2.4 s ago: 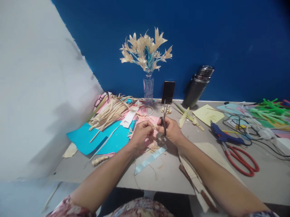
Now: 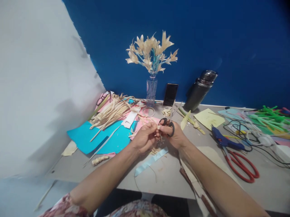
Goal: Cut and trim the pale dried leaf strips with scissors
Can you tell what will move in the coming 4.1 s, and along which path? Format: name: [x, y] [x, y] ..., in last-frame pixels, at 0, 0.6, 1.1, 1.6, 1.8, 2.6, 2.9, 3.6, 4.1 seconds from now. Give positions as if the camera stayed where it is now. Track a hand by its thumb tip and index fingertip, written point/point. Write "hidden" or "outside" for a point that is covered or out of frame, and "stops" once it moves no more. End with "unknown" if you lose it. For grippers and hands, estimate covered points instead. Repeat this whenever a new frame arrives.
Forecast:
black-handled scissors: [169, 121] [170, 121] [169, 121] [171, 120] [174, 119] [158, 127] [155, 129] stops
small pale dried leaf strip: [158, 127] [159, 129] [158, 129] [159, 127] [161, 124] [145, 118] stops
left hand: [158, 125]/[155, 130] [160, 127]/[157, 131] [159, 127]/[157, 131] [157, 124]/[156, 129] [154, 122]/[152, 127] [148, 119]/[145, 121] stops
right hand: [161, 127]/[161, 124] [160, 128]/[161, 125] [160, 128]/[161, 126] [160, 127]/[161, 125] [163, 124]/[164, 122] [155, 133]/[156, 141] [152, 136]/[154, 143] [151, 140]/[158, 146] [152, 139]/[159, 147]

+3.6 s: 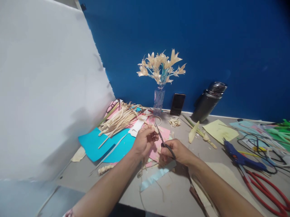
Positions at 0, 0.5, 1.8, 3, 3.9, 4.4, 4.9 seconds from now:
black-handled scissors: [162, 140] [162, 140] [163, 140] [164, 139] [179, 130] [181, 132] [166, 136]
small pale dried leaf strip: [155, 129] [154, 128] [154, 129] [156, 129] [168, 143] [171, 141] [160, 128]
left hand: [156, 129]/[153, 131] [156, 129]/[153, 131] [156, 130]/[153, 131] [158, 130]/[154, 132] [170, 140]/[165, 143] [171, 143]/[167, 145] [162, 130]/[158, 133]
right hand: [159, 152]/[166, 159] [160, 151]/[167, 159] [159, 149]/[167, 157] [160, 147]/[167, 154] [169, 139]/[171, 136] [173, 140]/[172, 138] [163, 141]/[160, 148]

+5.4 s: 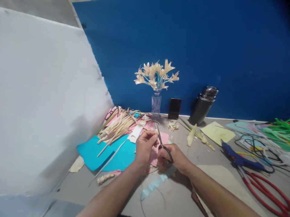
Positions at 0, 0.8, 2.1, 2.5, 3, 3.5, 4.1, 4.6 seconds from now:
black-handled scissors: [161, 143] [164, 142] [173, 128] [168, 139] [162, 145] [160, 147] [160, 148] [164, 144]
small pale dried leaf strip: [156, 133] [158, 134] [163, 142] [156, 135] [152, 135] [148, 135] stops
left hand: [158, 135]/[156, 136] [160, 136]/[157, 137] [165, 140]/[161, 141] [158, 137]/[154, 136] [154, 137]/[150, 128] [153, 139]/[149, 131] stops
right hand: [157, 151]/[161, 160] [159, 147]/[163, 158] [171, 136]/[169, 134] [167, 146]/[168, 149] [165, 156]/[164, 158] [163, 158]/[165, 162] [163, 157]/[168, 161] unknown

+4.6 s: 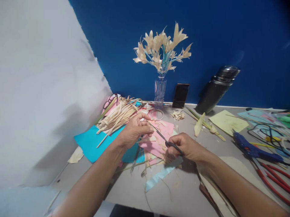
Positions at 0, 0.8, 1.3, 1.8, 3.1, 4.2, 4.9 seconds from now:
black-handled scissors: [171, 134] [178, 127] [173, 129] hidden [180, 127] [165, 140] [165, 139]
small pale dried leaf strip: [150, 125] [166, 134] [163, 133] [156, 126] [167, 139] [154, 126] [153, 125]
left hand: [155, 130]/[150, 120] [167, 134]/[164, 133] [166, 133]/[160, 134] [158, 129]/[156, 131] [168, 139]/[164, 139] [155, 129]/[153, 128] [155, 128]/[152, 128]

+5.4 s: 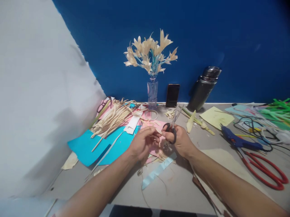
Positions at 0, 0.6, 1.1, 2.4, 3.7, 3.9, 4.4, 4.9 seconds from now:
black-handled scissors: [173, 125] [172, 125] [171, 125] [174, 125] [164, 138] stops
small pale dried leaf strip: [159, 131] [161, 134] [162, 136] [161, 134] [152, 131] stops
left hand: [158, 131]/[157, 134] [162, 136]/[159, 137] [165, 136]/[160, 139] [160, 134]/[158, 137] [152, 132]/[148, 133] stops
right hand: [161, 134]/[164, 130] [161, 133]/[164, 130] [162, 136]/[164, 133] [162, 135]/[165, 132] [168, 150]/[170, 155] [169, 151]/[171, 155] [167, 152]/[172, 155] [166, 151]/[176, 155]

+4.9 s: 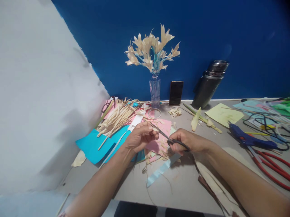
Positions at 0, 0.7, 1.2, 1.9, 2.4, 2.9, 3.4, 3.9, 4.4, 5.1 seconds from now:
black-handled scissors: [168, 137] [167, 138] [167, 138] [167, 138] [167, 138] [167, 138] [168, 138] [176, 122] [179, 122] [170, 123]
small pale dried leaf strip: [155, 129] [154, 128] [154, 129] [154, 129] [154, 128] [154, 128] [154, 129] [157, 128] [164, 134] [158, 126]
left hand: [154, 129]/[151, 130] [154, 128]/[151, 131] [154, 128]/[151, 131] [154, 129]/[151, 131] [154, 128]/[150, 131] [154, 128]/[150, 131] [153, 129]/[151, 130] [157, 128]/[155, 129] [164, 133]/[162, 136] [161, 127]/[158, 129]
right hand: [170, 150]/[180, 154] [170, 151]/[178, 155] [170, 151]/[177, 154] [170, 151]/[178, 155] [170, 151]/[177, 154] [170, 150]/[178, 155] [170, 151]/[176, 155] [166, 134]/[167, 132] [167, 133]/[169, 129] [167, 127]/[165, 135]

